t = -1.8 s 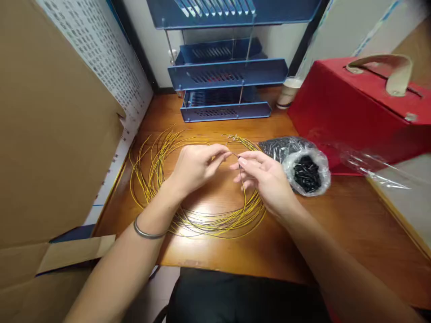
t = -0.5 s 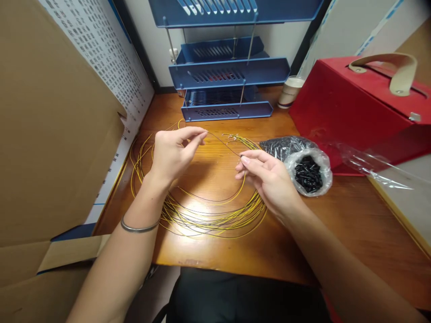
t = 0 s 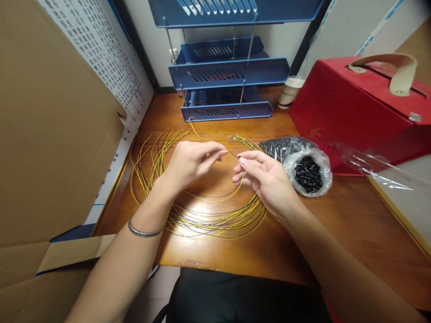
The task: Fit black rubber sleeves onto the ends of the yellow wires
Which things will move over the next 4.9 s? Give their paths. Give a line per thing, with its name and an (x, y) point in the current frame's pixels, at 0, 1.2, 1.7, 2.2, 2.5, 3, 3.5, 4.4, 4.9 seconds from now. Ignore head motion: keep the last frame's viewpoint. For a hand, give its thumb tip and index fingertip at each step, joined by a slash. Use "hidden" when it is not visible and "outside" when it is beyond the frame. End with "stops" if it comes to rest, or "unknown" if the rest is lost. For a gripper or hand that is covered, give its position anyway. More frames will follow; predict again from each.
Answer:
yellow and black wire pair: (233, 153) (264, 164) (266, 163) (266, 164) (251, 166) (235, 161) (246, 151) (244, 153) (242, 152)
small black rubber sleeve: (239, 158) hidden hidden hidden (250, 150) (236, 162) (248, 154) (246, 155) (244, 156)
left hand: (225, 153)/(226, 155) (208, 172)/(210, 176) (209, 176)/(209, 181) (206, 169)/(209, 171) (227, 160)/(230, 144) (230, 166)/(232, 166) (242, 141)/(247, 138) (247, 153)/(248, 153) (246, 152)/(246, 155)
right hand: (239, 159)/(240, 159) (274, 141)/(277, 141) (276, 140)/(281, 141) (276, 140)/(279, 140) (247, 152)/(251, 151) (235, 163)/(236, 161) (245, 155)/(246, 156) (244, 155)/(242, 155) (243, 156)/(242, 157)

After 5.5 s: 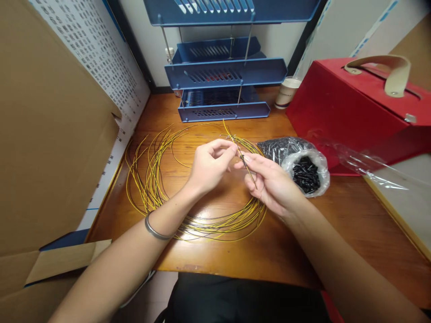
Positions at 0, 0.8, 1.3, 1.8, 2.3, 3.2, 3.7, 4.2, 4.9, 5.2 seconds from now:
yellow and black wire pair: (239, 151) (235, 147) (233, 144) (217, 131) (227, 136) (162, 89) (126, 66) (305, 206) hidden hidden
left hand: (242, 147)/(239, 152) (247, 145)/(241, 153) (246, 151)/(243, 155) (222, 127)/(220, 136) (236, 139)/(234, 146) (131, 81)/(135, 81) unknown
right hand: (240, 157)/(240, 157) (240, 159)/(240, 160) (242, 159)/(239, 158) (249, 170)/(249, 171) (278, 160)/(280, 138) (206, 170)/(206, 174) (311, 130)/(316, 128) (258, 132)/(259, 122) (237, 137)/(229, 133) (249, 140)/(242, 135)

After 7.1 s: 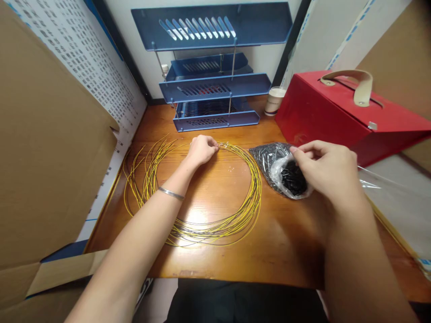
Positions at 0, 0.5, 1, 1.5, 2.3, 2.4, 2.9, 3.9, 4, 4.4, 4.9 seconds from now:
bundle of yellow and black wires: (195, 232) (194, 232) (195, 232) (196, 235) (202, 239) stops
left hand: (217, 149)/(217, 148) (219, 148)/(219, 148) (232, 154)/(240, 155) (231, 148)/(232, 142) (233, 144)/(234, 150) (238, 151)/(235, 151) (233, 154)/(232, 154) (224, 146)/(222, 148) (229, 149)/(225, 143) (233, 160)/(231, 151) (223, 160)/(228, 153)
right hand: (290, 150)/(293, 157) (288, 157)/(291, 163) (253, 156)/(251, 154) (233, 156)/(228, 163) (241, 157)/(240, 167) (243, 158)/(242, 167) (242, 159)/(244, 170) (246, 160)/(245, 170) stops

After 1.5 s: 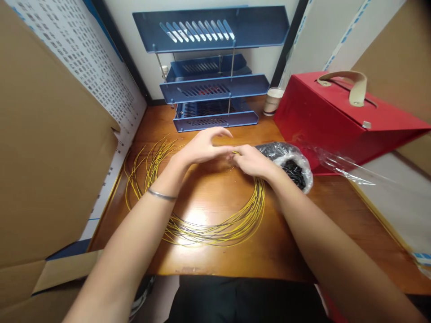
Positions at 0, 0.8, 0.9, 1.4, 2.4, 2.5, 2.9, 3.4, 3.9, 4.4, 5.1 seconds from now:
left hand: (231, 148)/(231, 142) (232, 144)/(233, 149) (237, 150)/(234, 150) (233, 154)/(231, 154) (224, 145)/(222, 148) (228, 148)/(224, 143) (232, 160)/(230, 151) (223, 160)/(228, 153) (232, 159)/(230, 153) (225, 160)/(231, 153) (226, 155)/(224, 154)
right hand: (232, 156)/(228, 163) (240, 157)/(240, 166) (242, 157)/(241, 167) (241, 159)/(243, 169) (245, 160)/(244, 169) (245, 160)/(244, 169) (244, 160)/(243, 169) (244, 161)/(246, 170) (245, 160)/(244, 169) (244, 162)/(246, 171) (248, 160)/(247, 169)

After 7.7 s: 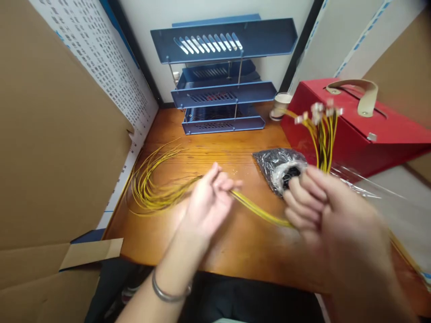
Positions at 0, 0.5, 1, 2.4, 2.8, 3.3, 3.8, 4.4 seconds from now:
bundle of yellow and black wires: (234, 194) (220, 230) (199, 246) (197, 234) (197, 234) (196, 234) (194, 234) (194, 230)
left hand: (216, 163)/(222, 171) (176, 133)/(175, 139) (167, 140)/(161, 142) (225, 170)/(224, 161) (213, 164)/(219, 158) (218, 160)/(218, 163) (228, 157)/(227, 158) (230, 162)/(226, 155)

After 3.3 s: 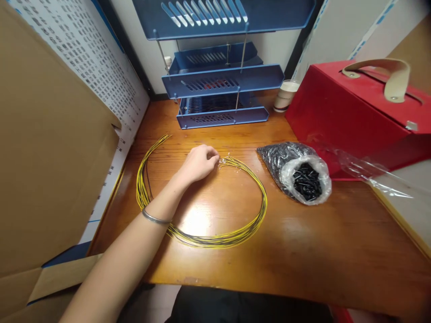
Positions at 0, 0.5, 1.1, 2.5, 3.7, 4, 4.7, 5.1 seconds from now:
single yellow wire: hidden hidden (244, 157) (258, 149) (264, 145) (284, 151) (263, 182) (284, 155)
left hand: (218, 158)/(219, 161) (229, 154)/(228, 155) (234, 160)/(228, 152) (260, 174)/(259, 181) (261, 197)/(253, 181) (261, 197)/(253, 184) stops

